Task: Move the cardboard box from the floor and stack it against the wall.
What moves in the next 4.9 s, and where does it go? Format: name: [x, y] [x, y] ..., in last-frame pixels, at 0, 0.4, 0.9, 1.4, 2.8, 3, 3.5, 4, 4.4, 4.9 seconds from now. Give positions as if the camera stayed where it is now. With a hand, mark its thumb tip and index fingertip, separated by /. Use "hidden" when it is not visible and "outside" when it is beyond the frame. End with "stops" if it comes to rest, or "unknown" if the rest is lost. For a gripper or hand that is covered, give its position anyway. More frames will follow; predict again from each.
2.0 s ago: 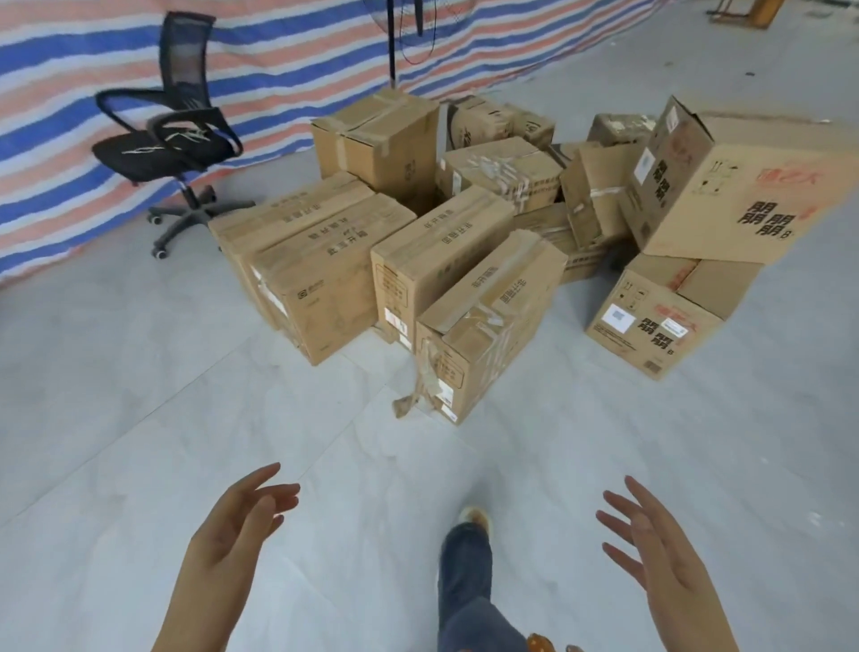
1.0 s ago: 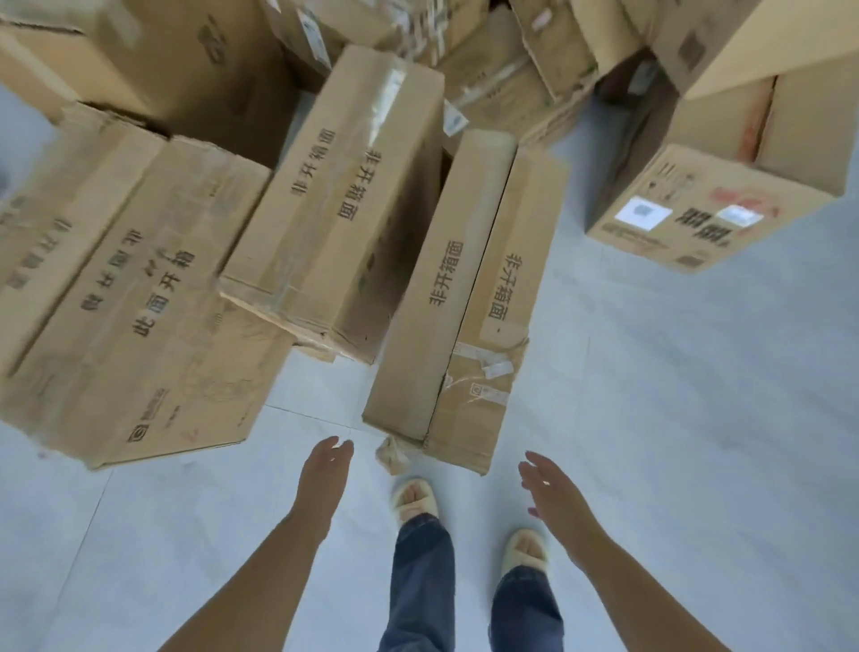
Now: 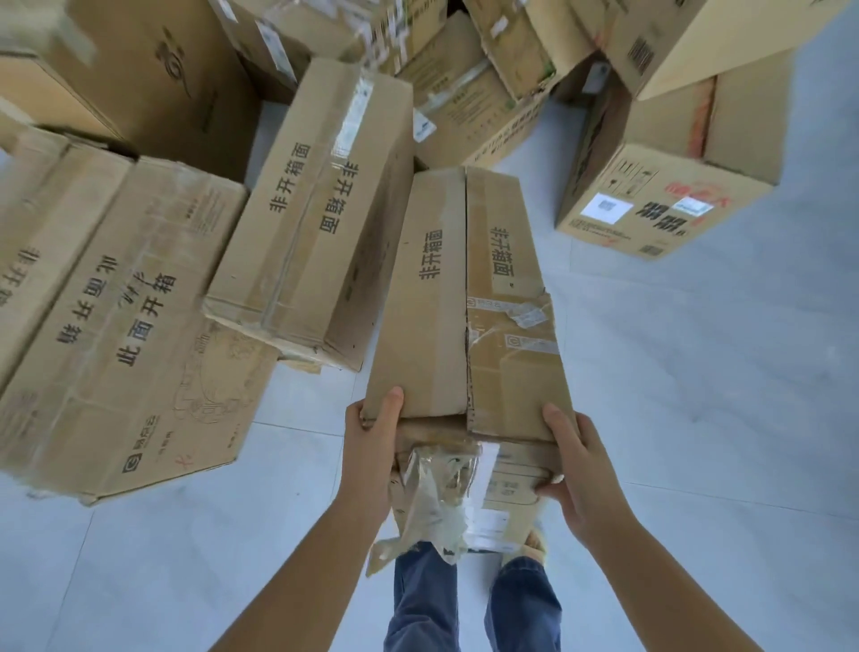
long cardboard box with torn dangling tape: [467, 343] [496, 323] [485, 336] outside hidden hidden hidden hidden hidden hidden
left hand: [398, 388]/[388, 394] [435, 452]/[428, 449] unknown
right hand: [547, 406]/[541, 407] [685, 437]/[664, 426] unknown

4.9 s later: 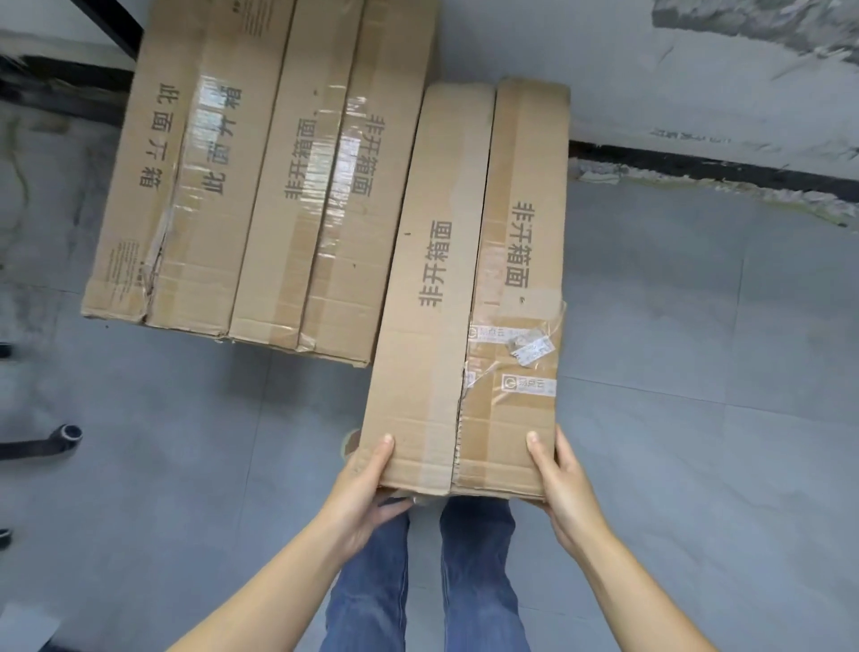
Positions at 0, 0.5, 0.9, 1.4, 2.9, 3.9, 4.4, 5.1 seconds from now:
long cardboard box with torn dangling tape: [470, 289] [478, 200] [474, 196] [510, 248] hidden hidden hidden hidden
left hand: [393, 438]/[399, 437] [387, 341]/[392, 345] [373, 355]/[374, 354] [164, 575]/[225, 502] unknown
right hand: [527, 432]/[527, 408] [517, 343]/[513, 318] [516, 355]/[519, 332] outside/[802, 505] unknown

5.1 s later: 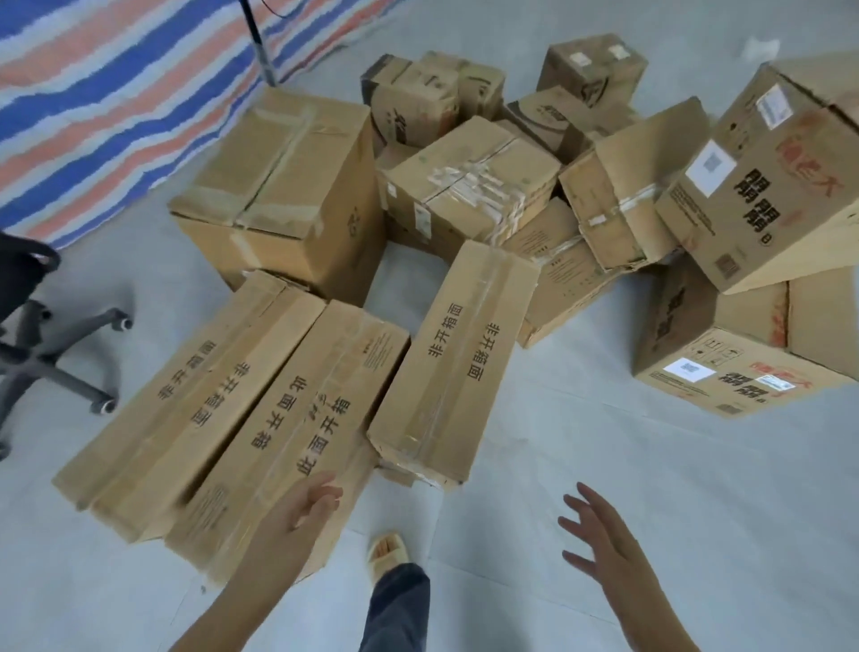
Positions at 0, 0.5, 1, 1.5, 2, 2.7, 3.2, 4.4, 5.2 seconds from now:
long cardboard box sealed with clear tape: [454, 363] [467, 352] [490, 354] [488, 366] [521, 396] [521, 274] outside hidden hidden
left hand: [328, 497]/[340, 481] [391, 422]/[381, 420] [441, 441]/[447, 448] [444, 442]/[441, 443] [486, 405]/[477, 409] [529, 516]/[522, 489] unknown
right hand: [569, 502]/[565, 483] [464, 444]/[469, 446] [522, 457]/[529, 453] [534, 454]/[535, 446] [609, 434]/[596, 429] [839, 404]/[781, 365] unknown

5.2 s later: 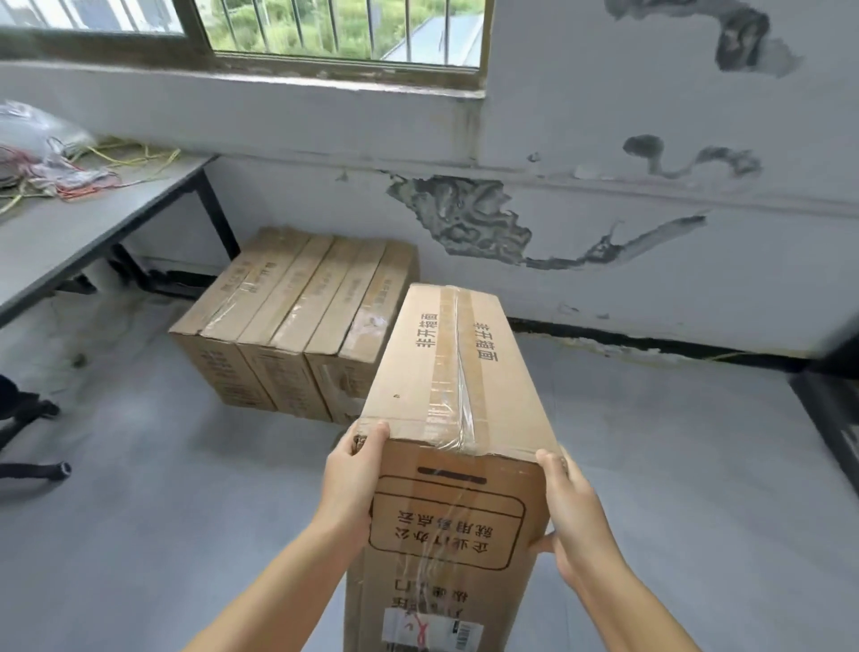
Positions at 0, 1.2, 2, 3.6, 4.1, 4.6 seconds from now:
long cardboard box sealed with clear tape: [450, 450] [431, 292] [426, 292] [425, 262] hidden hidden
left hand: [385, 418]/[392, 414] [390, 340]/[392, 346] [374, 349]/[377, 367] [467, 316]/[497, 327] outside unknown
right hand: [539, 450]/[534, 436] [458, 363]/[459, 356] [447, 363]/[451, 359] [444, 636]/outside unknown

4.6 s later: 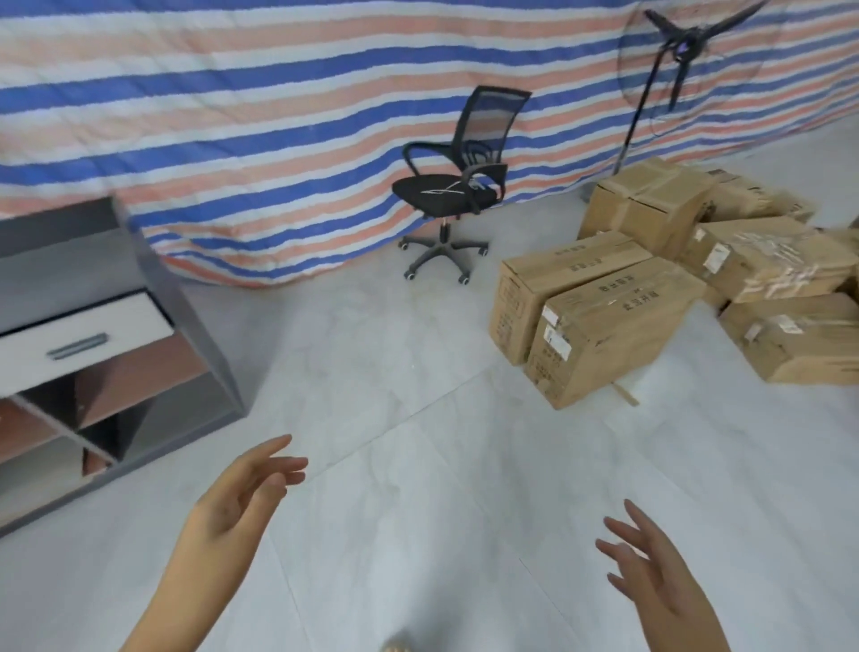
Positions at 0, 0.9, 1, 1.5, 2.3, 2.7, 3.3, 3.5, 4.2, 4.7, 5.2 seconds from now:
long cardboard box with handwriting on top: [612, 331] [612, 331] [612, 331] [612, 331] [632, 334] [637, 331] [667, 282] [686, 238] [580, 144] [423, 251] [223, 467]
left hand: [290, 473]/[298, 445] [513, 240]/[526, 228] [521, 239]/[533, 229] [571, 222]/[572, 227] [583, 319]/[581, 320] [602, 310]/[596, 313] [632, 234]/[632, 235] [640, 195]/[641, 196] [571, 140]/[566, 144] [408, 252]/[406, 264] [161, 520]/[161, 529]
right hand: [607, 540]/[618, 505] [708, 244]/[701, 259] [702, 241]/[698, 260] [661, 274]/[664, 273] [625, 347]/[627, 351] [640, 338]/[642, 342] [702, 252]/[698, 245] [719, 204]/[714, 197] [657, 118]/[650, 115] [473, 199]/[466, 202] [251, 382]/[244, 385]

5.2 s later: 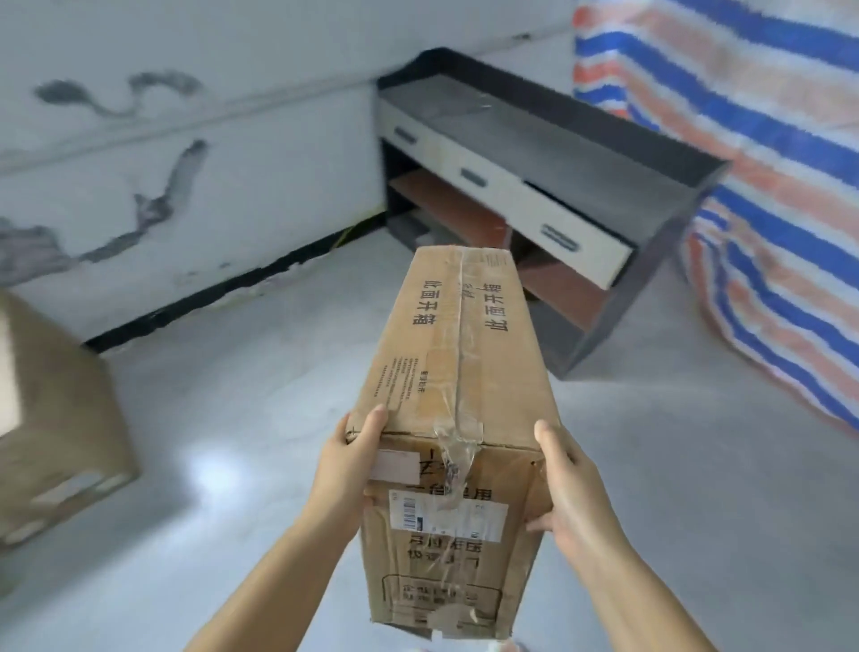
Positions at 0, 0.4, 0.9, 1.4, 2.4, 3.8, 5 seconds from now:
long cardboard box with handwriting on top: [454, 423] [259, 358] [26, 332] outside [44, 347] [161, 382] [161, 382]
left hand: [385, 405]/[384, 405] [197, 383]/[206, 388] outside outside [39, 433]/[54, 442] outside outside
right hand: [541, 420]/[540, 410] [350, 334]/[362, 333] [157, 304]/[162, 311] [68, 275]/[84, 280] [123, 387]/[128, 379] outside/[24, 215] outside

